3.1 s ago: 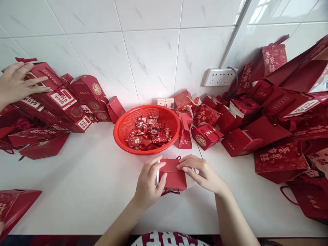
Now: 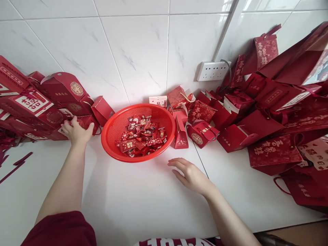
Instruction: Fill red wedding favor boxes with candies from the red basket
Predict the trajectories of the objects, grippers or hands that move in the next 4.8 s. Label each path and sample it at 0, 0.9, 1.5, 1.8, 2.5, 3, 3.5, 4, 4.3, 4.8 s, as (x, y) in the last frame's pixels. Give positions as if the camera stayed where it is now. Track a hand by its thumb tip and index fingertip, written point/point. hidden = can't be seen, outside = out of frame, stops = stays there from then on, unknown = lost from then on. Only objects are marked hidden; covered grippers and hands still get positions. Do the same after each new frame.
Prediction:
red favor box with couple picture: (181, 135) (185, 145) (185, 161) (180, 170) (166, 167) (167, 167) (171, 167) (173, 171) stops
bunch of red candy packets: hidden hidden hidden hidden hidden (133, 137) (177, 140) (175, 155) (176, 154) hidden
left hand: (96, 122)/(77, 117) (157, 157)/(162, 147) (176, 169)/(182, 162) (169, 183)/(166, 188) (135, 144)/(130, 142) (134, 140)/(126, 143) (169, 150)/(170, 146) (165, 159)/(163, 162) (167, 157)/(163, 156) (170, 157)/(168, 153)
right hand: (176, 171)/(168, 166) (193, 134)/(199, 141) (192, 155)/(203, 164) (193, 156)/(202, 165) (180, 156)/(182, 162) (180, 153)/(184, 160) (181, 151)/(183, 161) (186, 149)/(191, 158) (188, 151)/(191, 159) (178, 152)/(174, 149)

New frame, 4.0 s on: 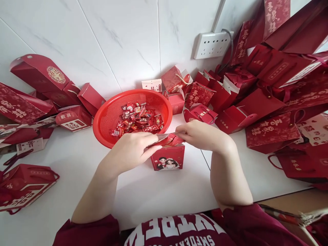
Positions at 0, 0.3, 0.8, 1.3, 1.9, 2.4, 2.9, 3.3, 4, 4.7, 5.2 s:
red favor box with couple picture: (168, 156) (167, 157) (165, 157) (161, 160) (164, 154) (167, 155) stops
white-edged double happiness candy packet: hidden hidden hidden hidden hidden (133, 111) (133, 115) (130, 107) (162, 110) (145, 99) (121, 96)
small red candy with white oval label: hidden hidden hidden hidden hidden hidden hidden hidden hidden (160, 117) (166, 113)
left hand: (159, 144)/(157, 148) (161, 142)/(158, 142) (164, 142)/(163, 139) (121, 108)/(120, 109) (132, 125)/(135, 108) (131, 114)/(130, 114) (135, 117)/(132, 117) (130, 109)/(127, 109) (153, 112)/(155, 115) (140, 105)/(140, 110) (118, 103)/(119, 102)
right hand: (181, 133)/(187, 142) (182, 135)/(186, 143) (172, 137)/(168, 134) (168, 154)/(158, 161) (168, 155)/(162, 155) (177, 150)/(160, 143) (171, 149)/(160, 143) (169, 148)/(160, 145) (166, 115)/(161, 104) (162, 126)/(161, 109) (169, 115)/(167, 108)

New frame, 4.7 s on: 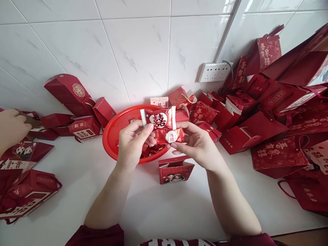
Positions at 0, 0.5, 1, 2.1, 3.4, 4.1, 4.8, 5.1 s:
white-edged double happiness candy packet: (158, 119) (136, 114) hidden hidden hidden hidden hidden hidden
small red candy with white oval label: (171, 136) (175, 132) (179, 130) (178, 135) (177, 136) (177, 135) (185, 158) (182, 160)
left hand: (154, 124)/(153, 129) (134, 120)/(134, 118) (148, 159)/(151, 137) (145, 146)/(141, 145) (137, 132)/(136, 125) (132, 140)/(126, 141) (148, 131)/(148, 128) (174, 164)/(173, 159)
right hand: (173, 145)/(172, 129) (179, 134)/(177, 127) (183, 134)/(182, 127) (181, 137)/(179, 132) (181, 137)/(178, 132) (180, 137)/(178, 131) (194, 157)/(191, 157) (192, 159)/(190, 165)

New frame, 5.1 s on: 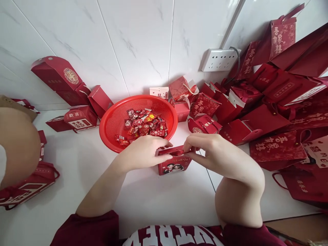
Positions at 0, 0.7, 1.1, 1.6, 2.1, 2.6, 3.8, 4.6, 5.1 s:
red favor box with couple picture: (174, 162) (167, 167) stops
left hand: (172, 156)/(172, 150) (161, 155)/(147, 169) (130, 136)/(133, 131) (136, 134)/(139, 133) (133, 139)/(135, 135) (138, 123)/(136, 124) (147, 124)/(151, 132) (142, 122)/(150, 127) (146, 124)/(149, 113)
right hand: (191, 151)/(189, 156) (179, 160)/(175, 168) (184, 151)/(176, 154) (187, 147)/(182, 146) (186, 144)/(181, 143) (182, 144)/(177, 147) (160, 122)/(162, 128) (165, 123)/(161, 122) (172, 137)/(163, 142)

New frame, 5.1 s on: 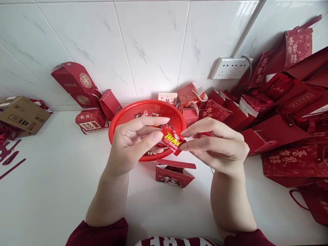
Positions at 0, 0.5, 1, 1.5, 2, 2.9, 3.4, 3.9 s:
red favor box with couple picture: (174, 175) (174, 175) (174, 175) (170, 176) (174, 182) (177, 179) (129, 145) (98, 121)
red candy with yellow lettering: (172, 139) (170, 133) (178, 135) (180, 183) (183, 186) hidden hidden hidden
left hand: (164, 132)/(166, 120) (174, 139)/(171, 122) (179, 141)/(175, 121) (174, 166)/(172, 172) (173, 173)/(175, 179) (173, 175)/(172, 177) unknown
right hand: (189, 146)/(182, 151) (190, 139)/(179, 146) (180, 143)/(174, 134) (187, 185)/(178, 187) (185, 194)/(182, 189) (187, 176)/(179, 168) (178, 173)/(172, 170) (176, 171)/(173, 174)

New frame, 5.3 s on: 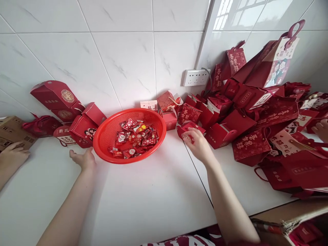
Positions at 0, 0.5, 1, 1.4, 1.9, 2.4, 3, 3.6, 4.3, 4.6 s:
red favor box with gold emblem and cord: (190, 131) (188, 134) (181, 138) (161, 181) (152, 187) (167, 188) (144, 157) (131, 138) (147, 150) (164, 151)
left hand: (98, 143)/(78, 139) (121, 122)/(120, 117) (147, 141)/(149, 137) (161, 176)/(168, 159) (150, 171)/(156, 172) (162, 186)/(161, 175) (130, 147)/(117, 161) (107, 134)/(100, 152) (123, 135)/(129, 146) (128, 134)/(132, 144)
right hand: (185, 139)/(184, 134) (184, 130)/(182, 123) (191, 133)/(191, 133) (176, 159)/(173, 165) (167, 162)/(164, 170) (160, 162)/(157, 163) (167, 146)/(160, 144) (163, 146)/(158, 151) (177, 136)/(178, 135) (185, 138)/(188, 135)

